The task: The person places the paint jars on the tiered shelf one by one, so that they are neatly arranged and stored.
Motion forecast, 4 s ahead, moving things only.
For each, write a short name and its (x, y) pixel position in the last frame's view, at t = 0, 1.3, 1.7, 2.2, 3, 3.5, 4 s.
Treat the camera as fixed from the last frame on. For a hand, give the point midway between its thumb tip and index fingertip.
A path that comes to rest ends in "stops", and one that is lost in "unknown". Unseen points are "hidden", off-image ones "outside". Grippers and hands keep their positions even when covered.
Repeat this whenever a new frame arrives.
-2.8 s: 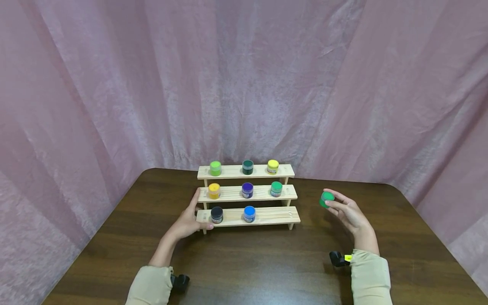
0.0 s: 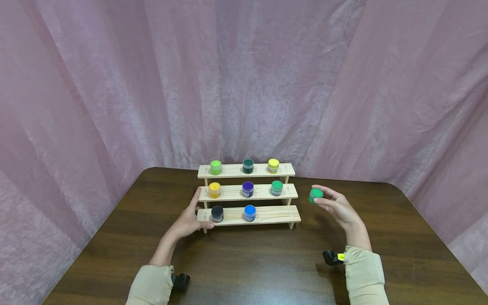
green paint jar: (316, 197) (311, 198) (308, 198) (306, 200) (302, 202) (296, 204) (294, 205)
right hand: (309, 192) (304, 193) (302, 195) (300, 196) (297, 198) (291, 201) (289, 202)

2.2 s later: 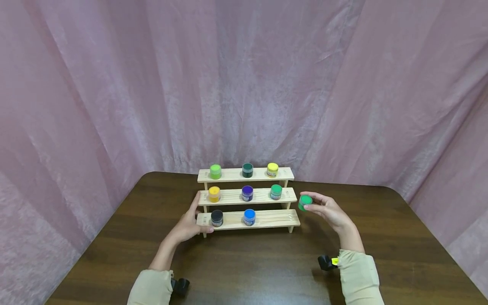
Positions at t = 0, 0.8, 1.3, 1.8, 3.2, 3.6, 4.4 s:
green paint jar: (305, 203) (301, 205) (296, 208) (293, 208) (283, 211) (281, 212) (279, 215)
right hand: (299, 200) (296, 202) (290, 205) (289, 205) (278, 210) (276, 210) (274, 213)

